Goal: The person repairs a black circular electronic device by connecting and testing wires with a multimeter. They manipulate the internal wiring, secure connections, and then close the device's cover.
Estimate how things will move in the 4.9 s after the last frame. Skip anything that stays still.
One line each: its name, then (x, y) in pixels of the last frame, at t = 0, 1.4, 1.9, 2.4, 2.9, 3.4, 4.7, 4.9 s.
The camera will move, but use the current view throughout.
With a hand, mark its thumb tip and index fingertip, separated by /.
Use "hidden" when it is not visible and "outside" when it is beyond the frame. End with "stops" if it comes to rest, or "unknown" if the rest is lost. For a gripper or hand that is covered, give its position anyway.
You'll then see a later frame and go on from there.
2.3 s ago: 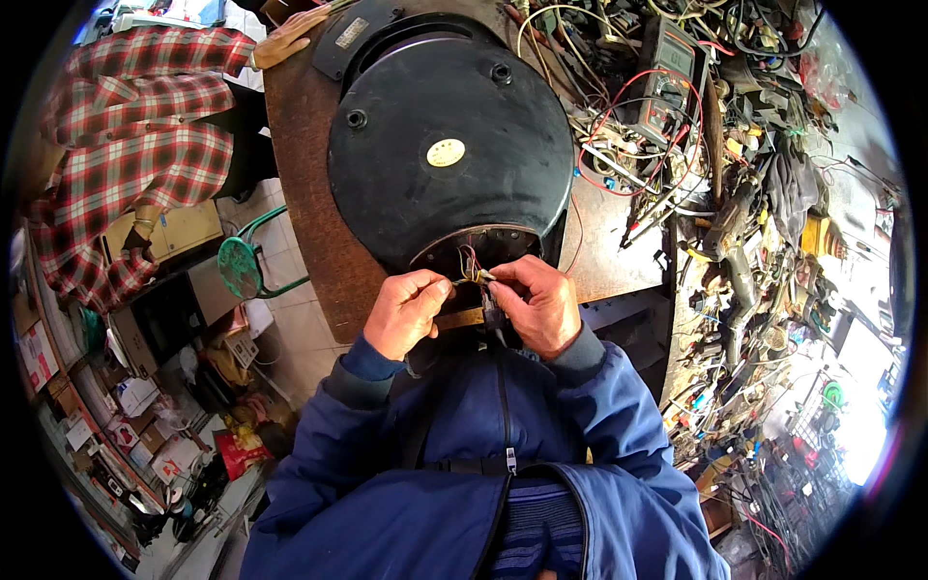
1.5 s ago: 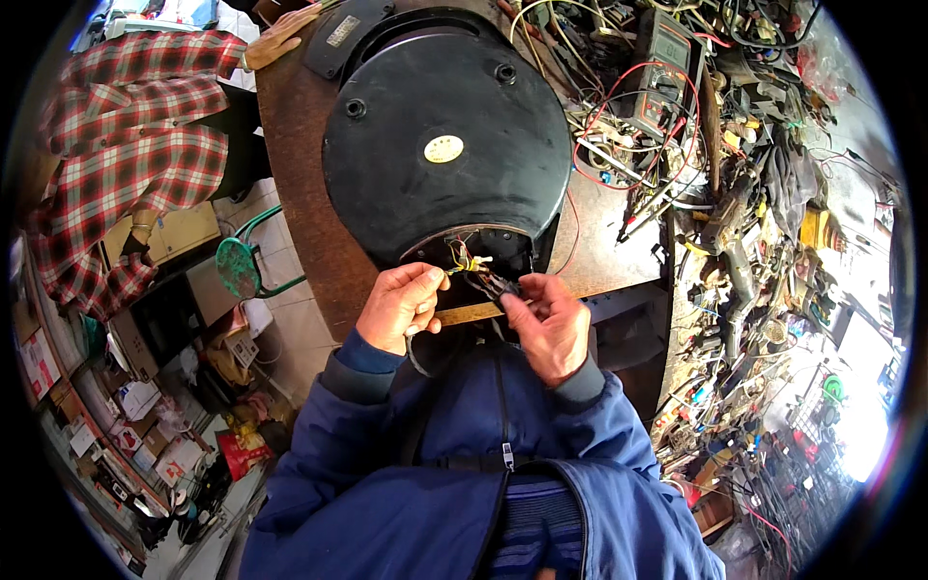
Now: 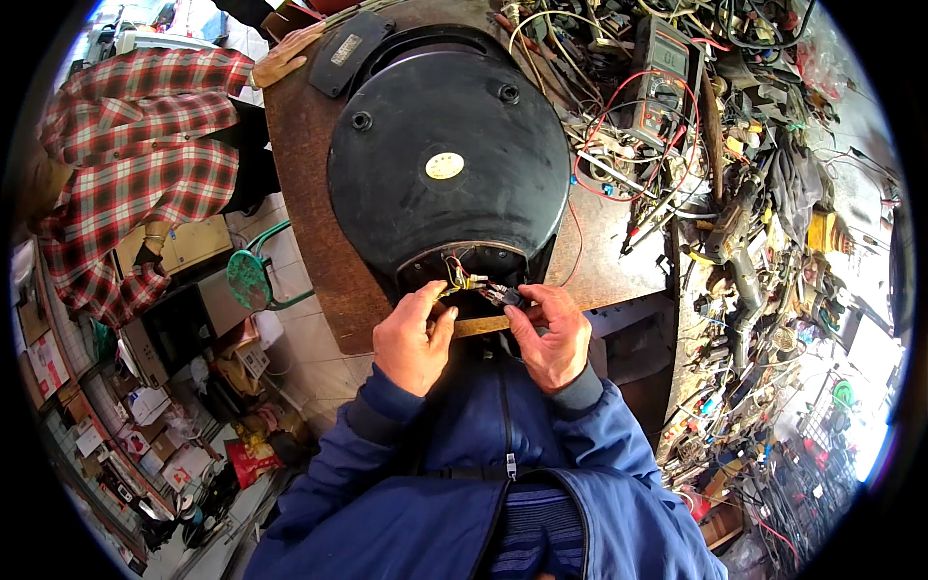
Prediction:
black rocker switch: (513, 297) (479, 276) (492, 283) (501, 263) (506, 266) (502, 250) (480, 287) (473, 280)
bundle of yellow and red wires: (463, 280) (434, 272) (448, 278) (454, 277) (459, 274) (459, 276) (463, 273) (466, 272)
left hand: (448, 311)/(439, 285) (427, 290)/(422, 276) (448, 302)/(435, 280) (450, 303)/(432, 275) (449, 291)/(447, 279) (446, 289)/(453, 286) (450, 280)/(462, 274) (457, 282)/(473, 276)
right hand: (511, 312)/(524, 287) (486, 284)/(496, 261) (500, 303)/(504, 282) (513, 281)/(509, 257) (506, 284)/(518, 250) (474, 288)/(478, 283) (471, 280)/(474, 272) (467, 283)/(467, 282)

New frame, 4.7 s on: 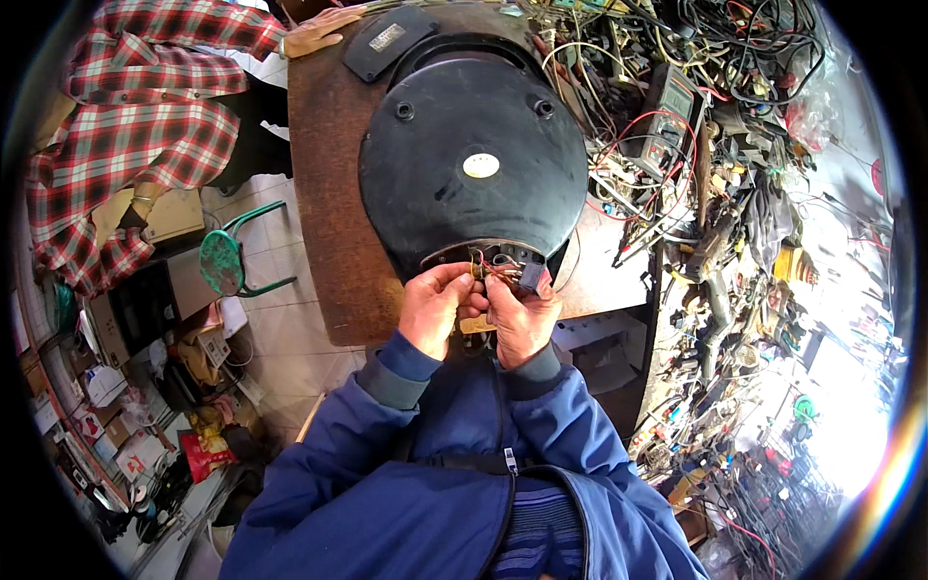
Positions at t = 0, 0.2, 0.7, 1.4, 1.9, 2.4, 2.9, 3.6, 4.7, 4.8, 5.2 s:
black rocker switch: (532, 277) (531, 268) (524, 244) (524, 244) (524, 244) (524, 244) (524, 244) (524, 244) (524, 244) (524, 244) (512, 228)
bundle of yellow and red wires: (481, 270) (483, 269) (485, 262) (478, 264) (479, 269) (473, 271) (471, 269) (467, 270) (470, 271) (469, 271) (464, 261)
left hand: (466, 275)/(477, 271) (473, 278)/(487, 274) (470, 271)/(485, 269) (458, 284)/(460, 256) (457, 281)/(470, 262) (450, 284)/(456, 261) (449, 286)/(456, 266) (444, 284)/(451, 277) (448, 285)/(452, 267) (444, 285)/(450, 267) (434, 263)/(447, 247)
right hand: (490, 277)/(495, 269) (484, 279)/(486, 278) (499, 267)/(494, 265) (493, 274)/(484, 277) (489, 269)/(480, 272) (485, 269)/(476, 279) (482, 260)/(476, 269) (477, 286)/(475, 277) (486, 285)/(489, 271) (483, 285)/(482, 265) (496, 269)/(491, 237)

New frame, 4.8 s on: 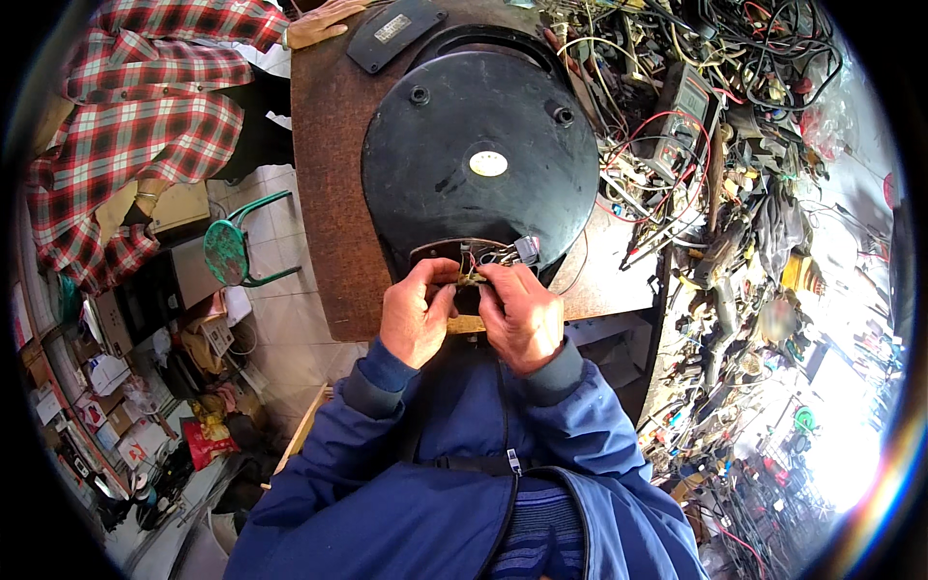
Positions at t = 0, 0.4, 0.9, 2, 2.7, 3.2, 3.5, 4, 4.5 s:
black rocker switch: (528, 249) (518, 237) (522, 277) (535, 287) (534, 271) (529, 286) stops
bundle of yellow and red wires: (473, 273) (468, 263) (466, 271) (470, 273) (480, 252) (475, 260) (471, 265) stops
black power cord: hidden hidden hidden (395, 261) (409, 282) (407, 274) (416, 287) (395, 294) (394, 293)
left hand: (447, 286)/(454, 268) (437, 264)/(451, 248) (417, 278)/(415, 256) (358, 271)/(352, 275) (371, 292)/(363, 317) (393, 286)/(396, 263) (401, 288)/(409, 285) (385, 317)/(394, 290) (373, 303)/(378, 288)
right hand: (487, 288)/(486, 268) (500, 272)/(497, 240) (517, 283)/(523, 259) (513, 292)/(531, 267) (523, 274)/(536, 258) (522, 285)/(534, 269) stops

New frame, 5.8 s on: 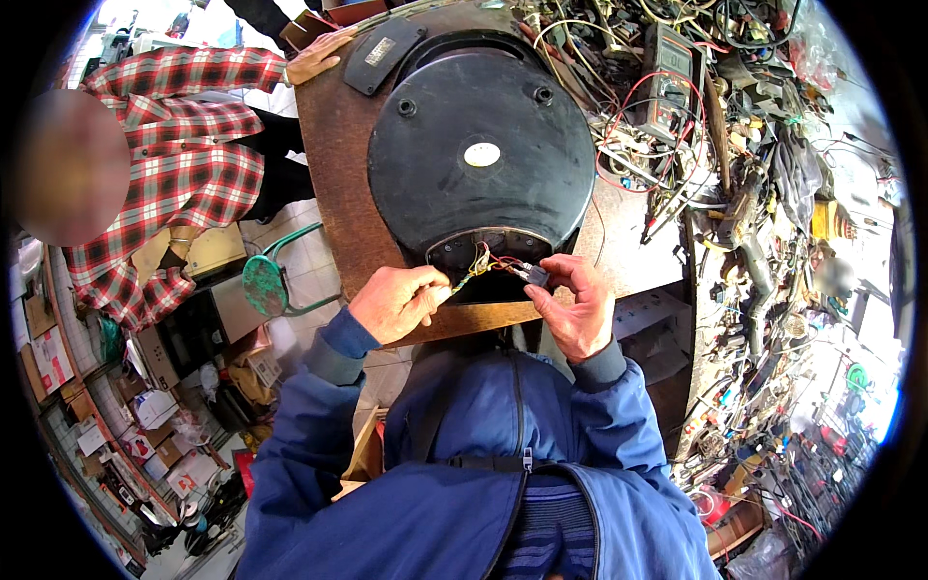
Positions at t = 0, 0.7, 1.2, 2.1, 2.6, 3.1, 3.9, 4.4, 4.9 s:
bundle of yellow and red wires: (481, 265) (484, 258) (480, 261) (464, 254) (466, 260) (468, 267) (479, 271) (484, 268) (488, 267)
black power cord: (450, 291) (461, 275) (456, 277) (437, 270) (448, 278) (449, 282) (458, 284) stops
left hand: (446, 294)/(446, 289) (449, 280)/(459, 288) (446, 281)/(456, 289) (424, 263)/(442, 282) (435, 278)/(443, 281) (439, 287)/(445, 273) (441, 296)/(449, 274) (444, 299)/(453, 275) (450, 294)/(453, 277)
right hand: (531, 290)/(546, 264) (502, 261)/(481, 279) (492, 262)/(480, 275) (468, 274)/(454, 262) (457, 295)/(468, 276) (452, 305)/(463, 284) (461, 304)/(468, 291) (470, 304)/(478, 292) (479, 299)/(485, 289)

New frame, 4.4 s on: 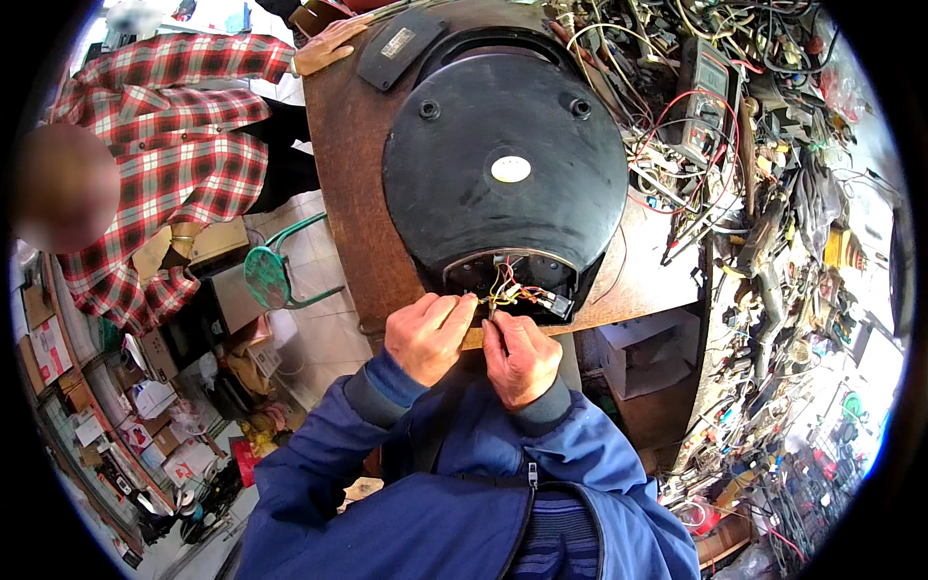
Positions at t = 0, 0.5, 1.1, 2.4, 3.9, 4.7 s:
right hand: (487, 325)/(497, 314) (497, 320)/(504, 310) (487, 323)/(491, 315) (475, 333)/(487, 313) (498, 316)/(494, 300) (511, 287)/(513, 283)

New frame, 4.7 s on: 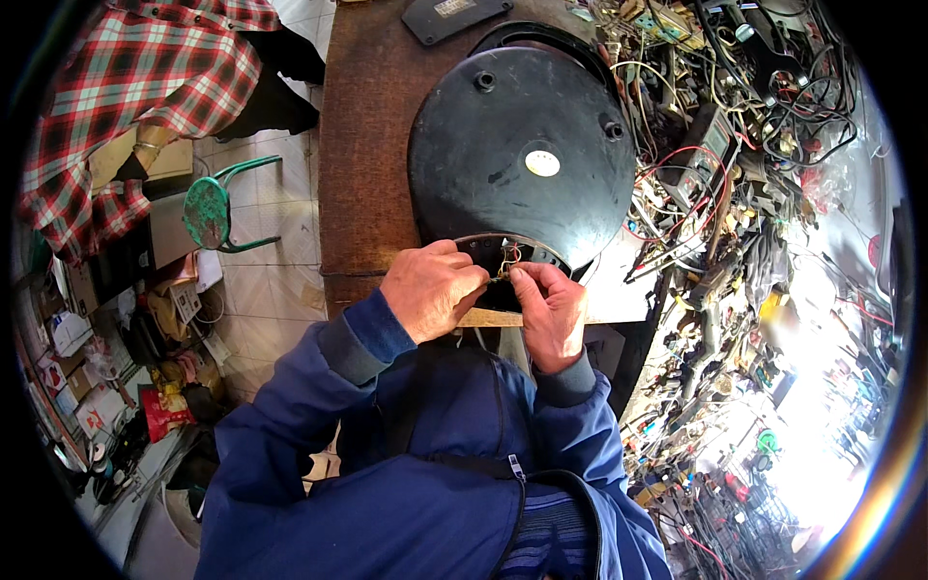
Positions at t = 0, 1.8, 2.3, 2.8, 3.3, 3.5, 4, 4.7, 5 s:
bundle of yellow and red wires: (506, 265) (484, 265) (494, 268) (500, 270) (496, 271) (496, 273) (503, 272) stops
left hand: (475, 292)/(480, 280) (463, 257)/(463, 262) (475, 264)/(474, 268) (476, 272)/(475, 270) (472, 295)/(469, 284) (472, 299)/(468, 274) (495, 296)/(495, 268) (477, 262)/(472, 261) (483, 259)/(479, 262)
right hand: (516, 273)/(514, 269) (471, 287)/(463, 296) (536, 308)/(567, 283) (534, 310)/(555, 297) (526, 323)/(542, 312) (531, 319)/(550, 309) stops

